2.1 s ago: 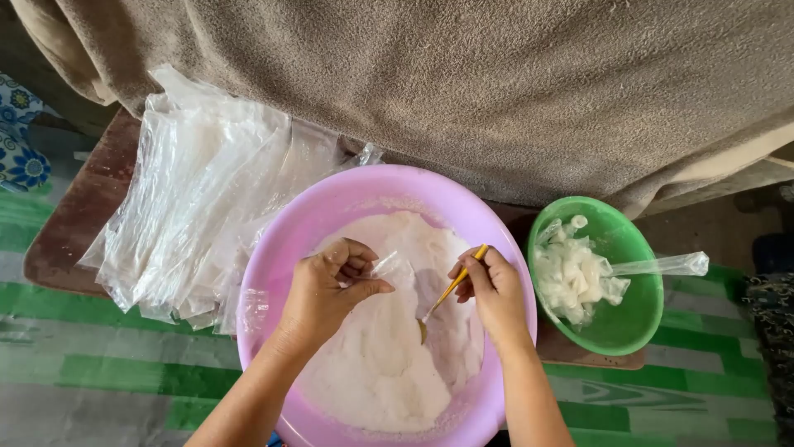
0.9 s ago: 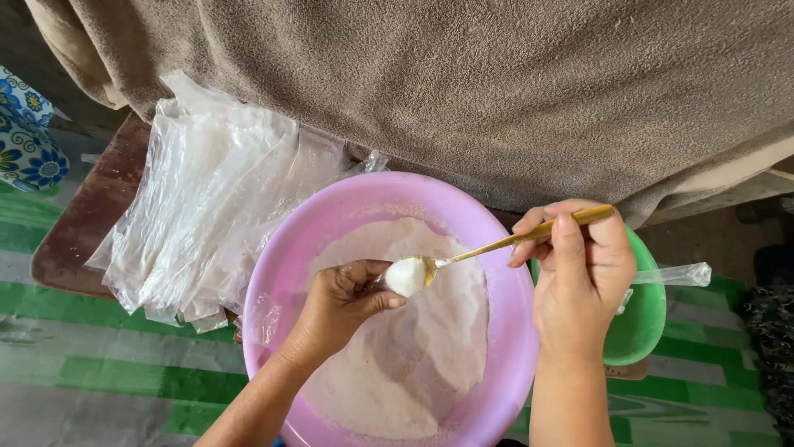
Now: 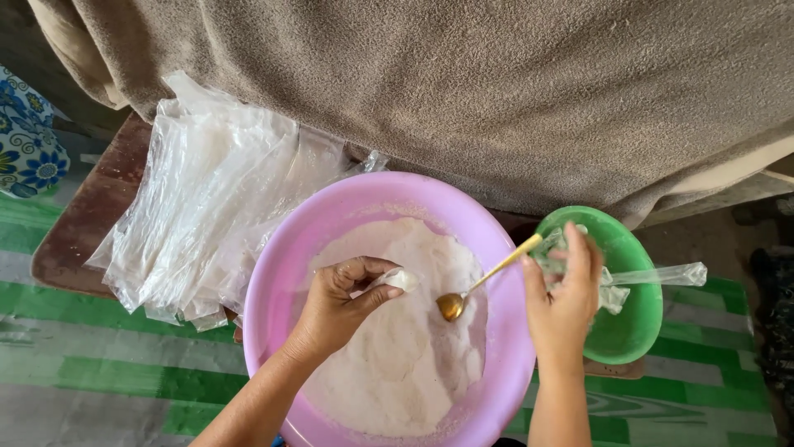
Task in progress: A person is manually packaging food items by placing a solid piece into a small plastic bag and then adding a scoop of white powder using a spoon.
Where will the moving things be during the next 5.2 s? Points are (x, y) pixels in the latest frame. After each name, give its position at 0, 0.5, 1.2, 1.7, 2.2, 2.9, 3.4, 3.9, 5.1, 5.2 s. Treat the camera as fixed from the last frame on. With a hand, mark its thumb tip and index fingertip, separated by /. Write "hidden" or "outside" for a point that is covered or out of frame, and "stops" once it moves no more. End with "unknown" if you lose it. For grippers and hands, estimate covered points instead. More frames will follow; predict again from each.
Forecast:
small clear plastic bag: (395, 281) (396, 283) (457, 229) (414, 249) (421, 246) (418, 277) (434, 248) (418, 232) hidden hidden
left hand: (400, 291)/(399, 275) (406, 310)/(404, 274) (409, 258)/(405, 277) (400, 248)/(395, 252) (397, 252)/(393, 248) (426, 271)/(435, 266) (416, 246)/(428, 237) (414, 231)/(420, 223) (436, 252)/(424, 246) (431, 254)/(426, 242)
right hand: (529, 259)/(568, 225) (420, 281)/(417, 287) (486, 216)/(492, 211) (420, 246)/(437, 201) (447, 248)/(436, 241) (416, 260)/(409, 265) (455, 237)/(454, 260) (419, 244)/(425, 240) (579, 252)/(621, 230) (535, 230)/(586, 205)

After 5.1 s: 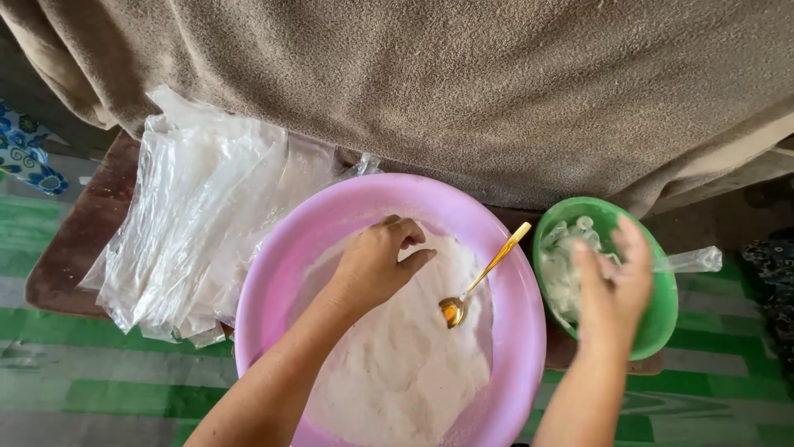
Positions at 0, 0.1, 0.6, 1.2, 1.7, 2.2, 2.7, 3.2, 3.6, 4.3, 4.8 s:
gold long-handled spoon: (485, 272) (485, 272) (455, 308) (446, 314) (399, 312) (435, 326) (438, 310) (437, 305) (437, 303) (465, 301) (601, 241)
small clear plastic bag: hidden hidden hidden hidden (295, 190) (361, 280) (273, 166) (288, 182) (302, 174) (390, 253) (396, 254)
left hand: (429, 253)/(417, 248) (424, 255)/(419, 243) (422, 249)/(417, 238) (249, 241)/(238, 232) (265, 186)/(258, 184) (292, 245)/(294, 249) (179, 209)/(189, 209) (231, 201)/(231, 186) (302, 191)/(289, 178) (383, 268)/(373, 246) (382, 260)/(377, 257)
right hand: (579, 245)/(622, 219) (531, 224)/(583, 194) (504, 256)/(445, 253) (451, 270)/(428, 262) (409, 330)/(411, 326) (460, 317)/(445, 322) (467, 301)/(446, 304) (470, 297)/(451, 300) (468, 297)/(450, 300) (506, 284)/(487, 295) (713, 228)/(676, 244)

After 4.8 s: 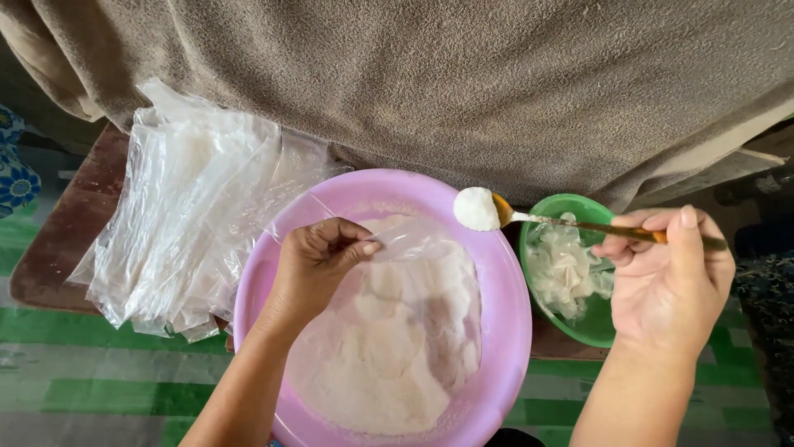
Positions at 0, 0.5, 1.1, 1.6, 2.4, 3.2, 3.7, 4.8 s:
gold long-handled spoon: (583, 226) (588, 234) (546, 238) (591, 265) (492, 267) stops
small clear plastic bag: (391, 241) (400, 265) (403, 273) (387, 261) (393, 257) (418, 294) (412, 318) (403, 307)
left hand: (376, 247)/(372, 245) (377, 256)/(378, 260) (377, 262)/(390, 260) (356, 249)/(367, 260) (419, 323)/(417, 253) (388, 273)/(367, 277) (408, 328)/(406, 324) (403, 300)/(408, 298)
right hand: (683, 214)/(650, 229) (701, 208)/(664, 227) (629, 196)/(596, 219) (662, 240)/(625, 256) (403, 245)/(396, 256) (485, 298)/(477, 296) (442, 265)/(426, 269) (416, 306)/(413, 316)

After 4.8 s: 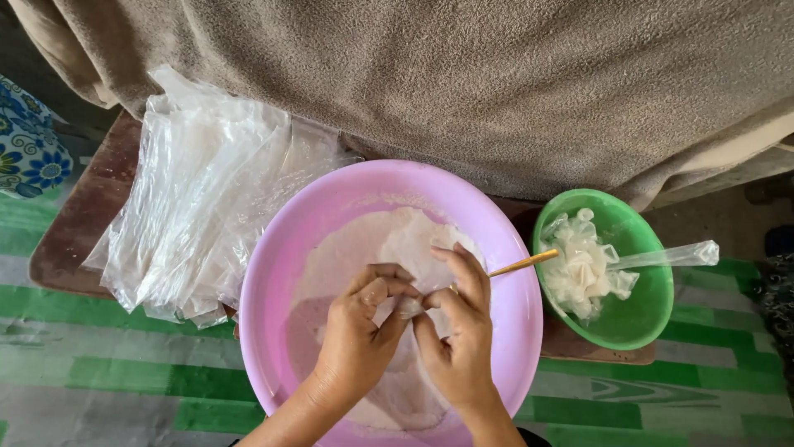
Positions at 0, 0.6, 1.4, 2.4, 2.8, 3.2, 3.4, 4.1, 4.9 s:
gold long-handled spoon: (500, 271) (500, 271) (500, 271) (500, 271) (487, 279) (488, 288) (493, 293) (490, 296) (543, 274)
small clear plastic bag: (411, 307) (546, 321) hidden hidden hidden hidden hidden hidden hidden
small clear plastic bag: hidden hidden (272, 155) (267, 84) (316, 153) (378, 381) (378, 381) (362, 335) (390, 296)
left hand: (411, 299)/(416, 297) (421, 333)/(427, 303) (284, 153)/(281, 163) (247, 85)/(243, 87) (288, 199)/(292, 188) (322, 318)/(322, 266) (388, 371)/(409, 327) (411, 374)/(404, 370) (391, 296)/(392, 261)
right hand: (424, 306)/(421, 316) (561, 322)/(562, 326) (517, 267)/(560, 235) (520, 268)/(553, 235) (516, 271)/(507, 272) (512, 269)/(499, 273) (513, 269)/(499, 274) (511, 276)/(505, 268) (603, 270)/(598, 255)

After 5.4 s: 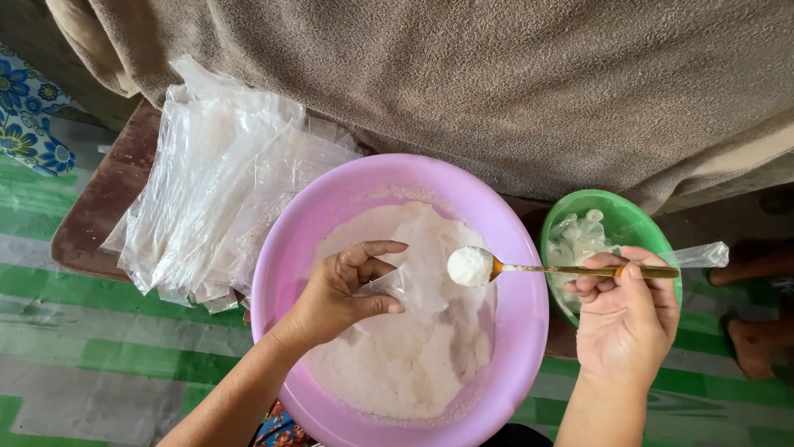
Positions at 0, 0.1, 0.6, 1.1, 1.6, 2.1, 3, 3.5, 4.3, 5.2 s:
gold long-handled spoon: (561, 269) (558, 273) (532, 267) (524, 270) (518, 279) (502, 283) (474, 257) stops
small clear plastic bag: (407, 288) (406, 292) (395, 323) (396, 321) (406, 283) (398, 252) (454, 258) (464, 271) (422, 305) (406, 288)
left hand: (400, 310)/(404, 248) (400, 314)/(404, 251) (399, 330)/(416, 266) (403, 324)/(419, 274) (413, 273)/(428, 261) (397, 238)/(412, 235) (439, 302)/(443, 310) (432, 306)/(410, 305) (399, 313)/(385, 308) (409, 285)/(403, 285)
right hand: (631, 270)/(626, 255) (629, 270)/(625, 253) (601, 253)/(592, 241) (587, 251)/(572, 237) (567, 279)/(549, 269) (530, 277)/(509, 271) (492, 232)/(484, 252) (526, 255)/(523, 242) (451, 322)/(430, 302) (454, 309)/(476, 254)

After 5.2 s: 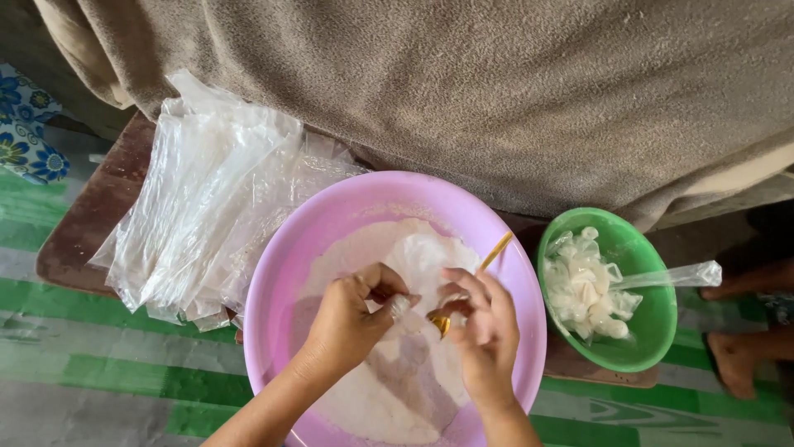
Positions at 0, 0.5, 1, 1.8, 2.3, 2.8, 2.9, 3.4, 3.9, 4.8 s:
gold long-handled spoon: (475, 273) (475, 273) (475, 273) (475, 273) (475, 273) (458, 274) (460, 277) (429, 273) stops
small clear plastic bag: (407, 307) (437, 292) (429, 318) hidden hidden hidden hidden hidden hidden hidden
small clear plastic bag: hidden hidden hidden hidden (256, 163) (247, 151) (258, 151) (284, 288) (224, 335) (271, 320)
left hand: (408, 301)/(403, 302) (410, 319)/(422, 304) (438, 330)/(425, 345) (367, 267)/(368, 260) (243, 155)/(234, 149) (214, 127)/(210, 124) (232, 135)/(229, 141) (244, 306)/(206, 264) (207, 326)/(201, 316) (267, 331)/(270, 312)
right hand: (455, 328)/(477, 272) (433, 314)/(427, 312) (431, 320)/(435, 332) (472, 302)/(514, 254) (508, 274)/(529, 240) (471, 275)/(470, 268) (461, 316)/(471, 274) (486, 282)/(486, 259) (430, 246)/(423, 248) (454, 245)/(450, 245)

